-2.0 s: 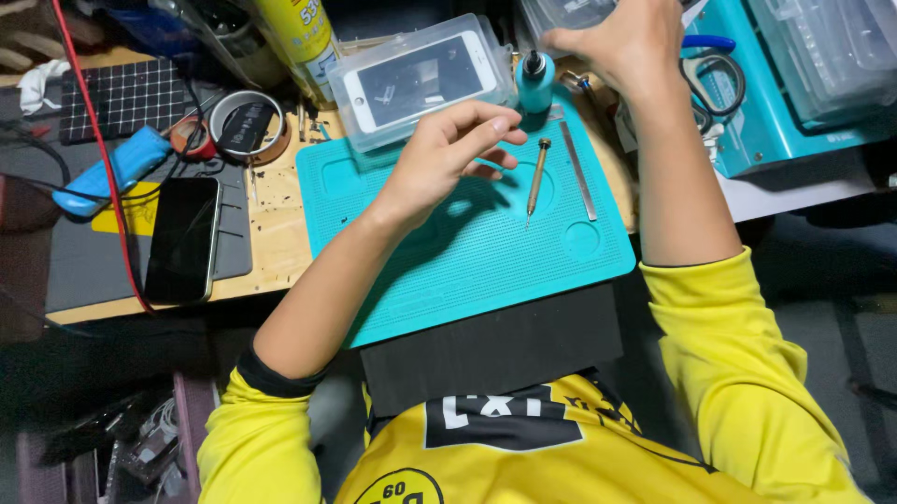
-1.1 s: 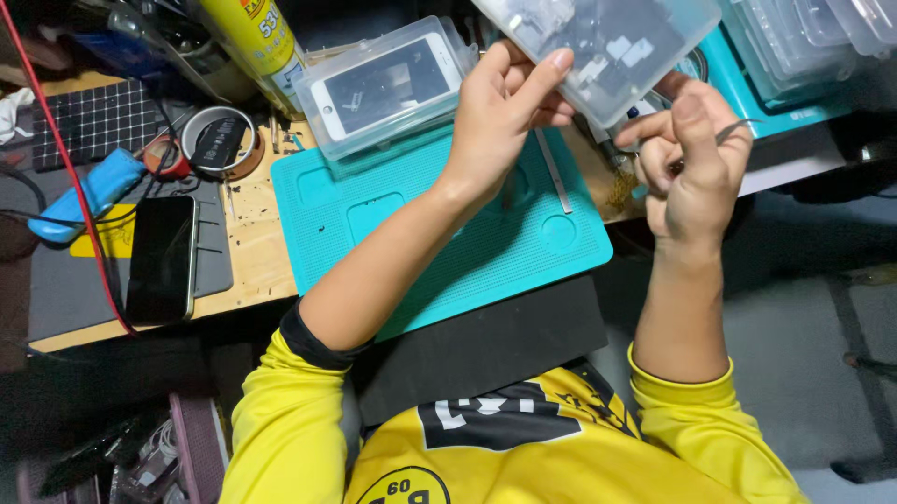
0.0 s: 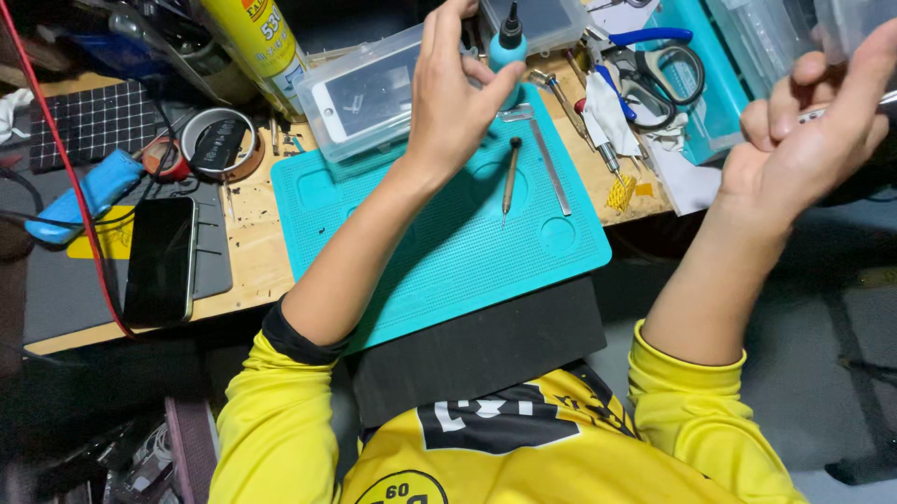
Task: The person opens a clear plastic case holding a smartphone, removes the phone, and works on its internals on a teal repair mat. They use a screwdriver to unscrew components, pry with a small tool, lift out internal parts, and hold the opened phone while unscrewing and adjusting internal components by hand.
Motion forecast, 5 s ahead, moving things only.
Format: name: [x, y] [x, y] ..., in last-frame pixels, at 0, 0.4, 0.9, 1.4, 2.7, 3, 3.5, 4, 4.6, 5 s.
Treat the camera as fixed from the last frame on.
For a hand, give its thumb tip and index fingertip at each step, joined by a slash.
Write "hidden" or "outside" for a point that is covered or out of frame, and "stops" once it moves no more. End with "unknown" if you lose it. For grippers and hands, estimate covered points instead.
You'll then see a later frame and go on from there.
clear plastic case with small loose parts: [858, 21] [812, 15] hidden hidden hidden hidden hidden hidden hidden hidden
teal squeeze bottle with black nozzle: [506, 59] [520, 51] [304, 119] [163, 191] [188, 197] stops
curved metal tweezers: [827, 112] [699, 93] [465, 115] [258, 192] [338, 247] stops
clear plastic case with silver-backed phone: [544, 20] [544, 20] [544, 20] [544, 20] [521, 75] [488, 74] [463, 106] [491, 77] [400, 21] outside
left hand: [517, 65]/outside [521, 68]/[512, 19] [270, 142]/[216, 115] [77, 228]/outside [344, 145]/[322, 86] [297, 165]/[304, 135] [343, 220]/[343, 190] [320, 188]/[273, 125] [297, 185]/[274, 124] [289, 152]/[250, 97]
right hand: [884, 54]/[819, 77] [638, 77]/[636, 64] [412, 159]/[403, 136] [198, 243]/[196, 231] [541, 71]/[484, 74] [553, 70]/[482, 111] [472, 152]/[412, 159] [465, 153]/[443, 129] outside outside

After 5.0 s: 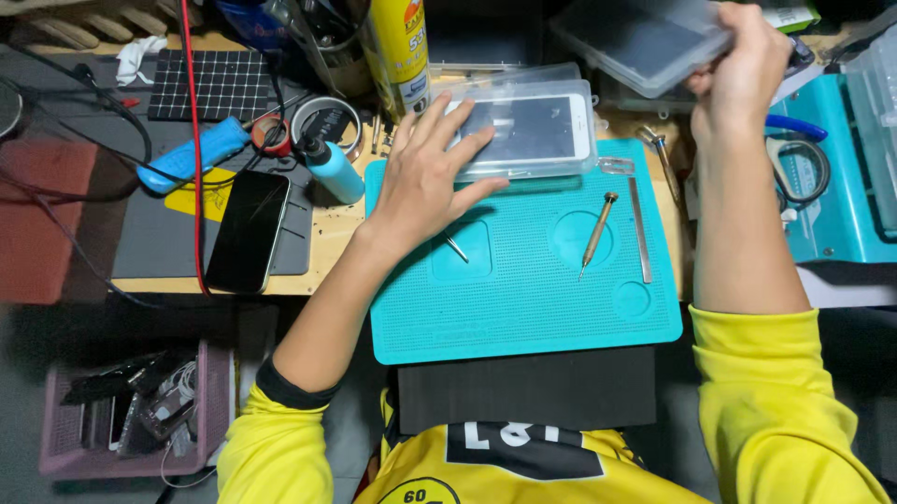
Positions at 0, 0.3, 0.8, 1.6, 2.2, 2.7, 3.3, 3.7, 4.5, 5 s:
clear plastic case with silver-backed phone: [642, 36] [622, 83] [509, 74] [486, 94] [499, 105] [513, 126] [472, 48] [466, 71] [466, 71] hidden
clear plastic case with dark contents: hidden outside outside [567, 3] [477, 9] [475, 24] hidden hidden hidden hidden
clear plastic case with metal brackets: hidden hidden hidden hidden [654, 49] [654, 49] [654, 49] [623, 85] [631, 175] [517, 67]
left hand: [497, 186]/[484, 134] [558, 161]/[536, 48] [516, 161]/[510, 62] [502, 169]/[493, 77] [508, 181]/[502, 85] [507, 196]/[510, 97] [494, 188]/[478, 127] [489, 203]/[476, 137] [527, 206]/[494, 129] [504, 216]/[492, 169]
right hand: outside/[710, 12] [730, 39]/[682, 38] [502, 50]/outside outside/[616, 5] [503, 34]/outside [558, 192]/[543, 102] [486, 81]/[520, 71] [595, 98]/[640, 50] [625, 244]/[692, 166] [544, 106]/[554, 52]

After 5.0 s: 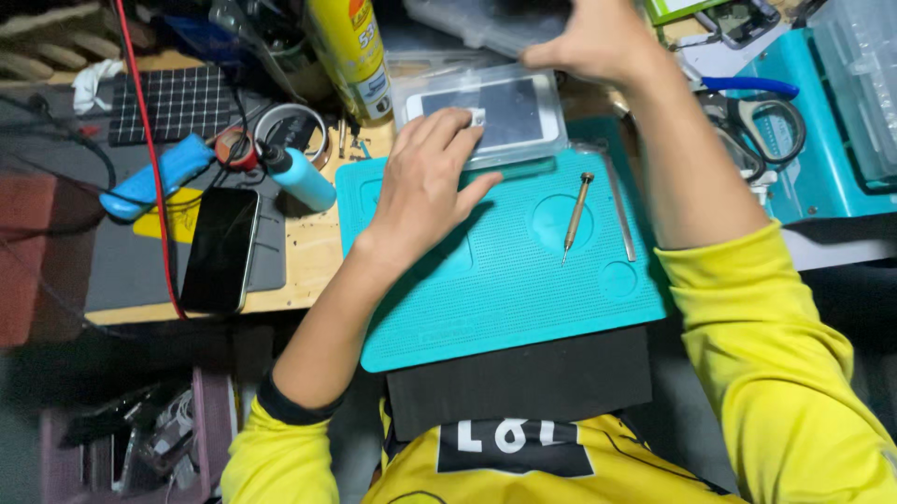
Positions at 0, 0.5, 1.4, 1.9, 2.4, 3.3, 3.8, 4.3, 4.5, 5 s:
clear plastic case with metal brackets: [491, 20] [432, 23] [432, 23] hidden hidden hidden hidden hidden hidden hidden
clear plastic case with white phone frame: hidden [592, 27] [582, 86] [434, 27] [437, 16] stops
clear plastic case with black phone component: hidden hidden hidden hidden hidden hidden hidden hidden [634, 74] [580, 144]
clear plastic case with phone screen: hidden hidden hidden hidden hidden hidden hidden hidden [630, 96] [562, 160]
left hand: [493, 180]/[476, 130] [474, 171]/[456, 136] [488, 177]/[469, 134] [487, 182]/[470, 139] [486, 190]/[469, 144] [462, 169]/[463, 108] [454, 148]/[451, 89] [456, 180]/[449, 123] [480, 189]/[460, 144] [530, 207]/[535, 180]
right hand: [524, 63]/[528, 8] [547, 55]/[597, 16] [605, 160]/[634, 54] [486, 72]/[502, 29] [500, 82]/[489, 24] unknown

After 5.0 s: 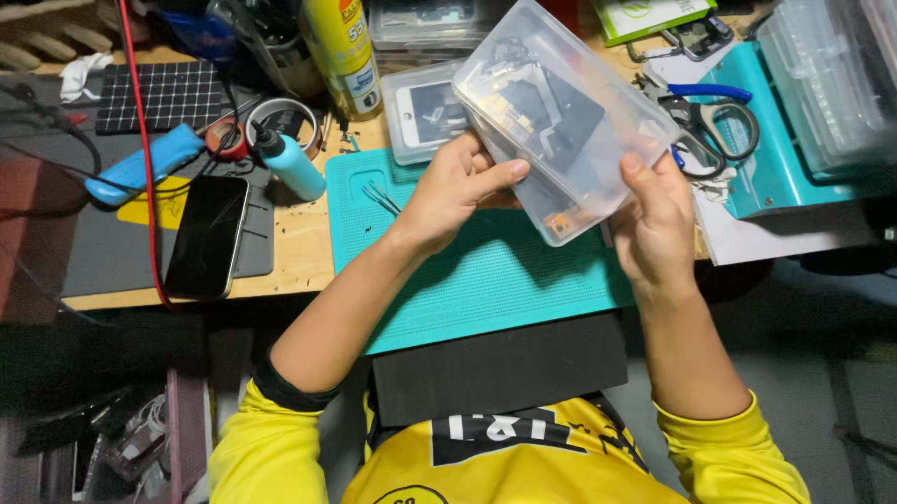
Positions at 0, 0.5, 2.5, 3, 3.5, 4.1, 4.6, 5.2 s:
clear plastic case with black phone component: [568, 109] [666, 100] hidden hidden hidden hidden hidden hidden
clear plastic case with phone screen: [547, 154] [489, 144] [427, 6] [427, 6] [427, 6] [427, 6] hidden hidden
clear plastic case for opened black phone: hidden hidden hidden hidden [597, 49] [565, 132] [396, 175] [400, 168]
opened black smartphone: hidden hidden hidden hidden [592, 39] [556, 139] [405, 159] [410, 172]
left hand: [523, 164]/[527, 145] [455, 174]/[460, 143] [441, 86]/[448, 76] [435, 92]/[442, 79] [435, 123]/[438, 109] [506, 176]/[517, 153] [399, 97]/[454, 61] [341, 69]/[476, 52]
right hand: [636, 164]/[627, 138] [762, 143]/[729, 152] unknown

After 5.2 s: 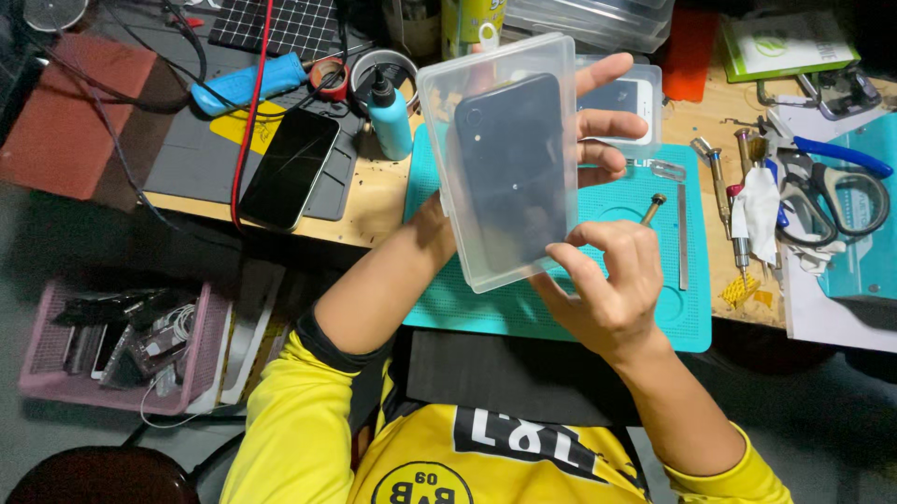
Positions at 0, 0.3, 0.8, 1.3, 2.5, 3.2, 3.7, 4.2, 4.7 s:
clear plastic case for opened black phone: [505, 161] [504, 155] [617, 114] [576, 118] [569, 131] [543, 195] [508, 179] [639, 213] [585, 220]
opened black smartphone: [513, 168] [513, 162] [604, 120] [565, 120] [559, 135] [528, 202] [496, 195] [630, 221] [575, 221]
left hand: [482, 48]/[619, 64] [474, 44]/[614, 67] [536, 105]/[553, 69] [513, 110]/[526, 73] [532, 153]/[536, 87] [509, 182]/[531, 136] [481, 150]/[509, 125] [589, 154]/[597, 148] [475, 214]/[484, 211]
right hand: [540, 259]/[558, 246] [538, 256]/[559, 237] [648, 214]/[654, 177] [644, 211]/[630, 182] [644, 209]/[618, 191] [575, 231]/[580, 269] [629, 223]/[661, 241] [722, 216]/[690, 218] [660, 229]/[651, 193]

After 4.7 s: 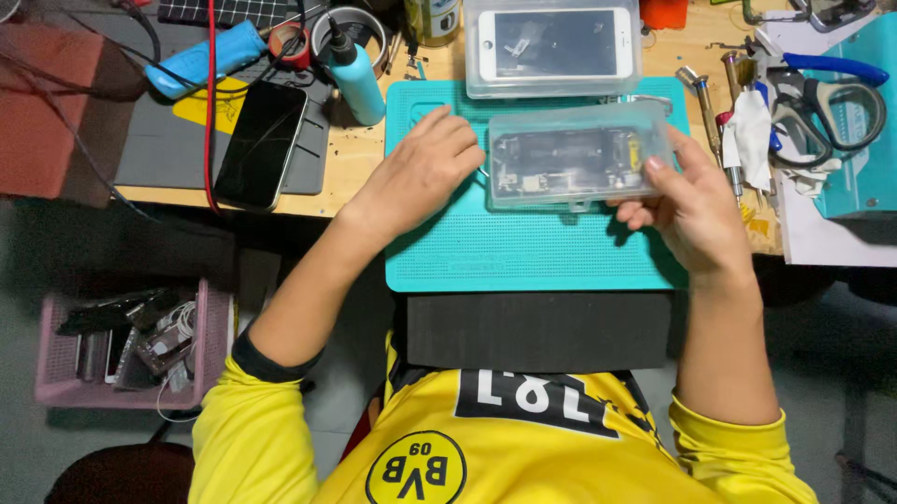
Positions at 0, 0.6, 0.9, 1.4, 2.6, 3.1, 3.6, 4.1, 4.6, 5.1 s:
curved metal tweezers: [481, 171] [430, 142] stops
clear plastic case for opened black phone: [577, 158] [552, 156] [546, 141] [546, 139] [538, 166] [549, 175] stops
opened black smartphone: [568, 162] [540, 157] [537, 138] [536, 139] [546, 169] [546, 169] [546, 169] [548, 174] [561, 171] [562, 173]
brass precision screwdriver: hidden hidden [643, 172] [672, 152] [672, 152] hidden hidden hidden hidden hidden
left hand: [465, 164]/[474, 159] [514, 202]/[523, 146] [513, 168]/[521, 118] [495, 186]/[505, 122] [465, 78]/[459, 75] [485, 87]/[456, 43] [556, 119]/[551, 120] [521, 185]/[513, 172] [537, 173]/[537, 175] [532, 159]/[530, 163]
right hand: [654, 159]/[642, 124] [596, 216]/[640, 130] [612, 204]/[651, 129] [548, 198]/[544, 169] [586, 219]/[595, 201] [626, 169]/[634, 162] [619, 165]/[628, 158] [617, 167]/[627, 158] [614, 174]/[629, 167] [616, 182]/[631, 175]

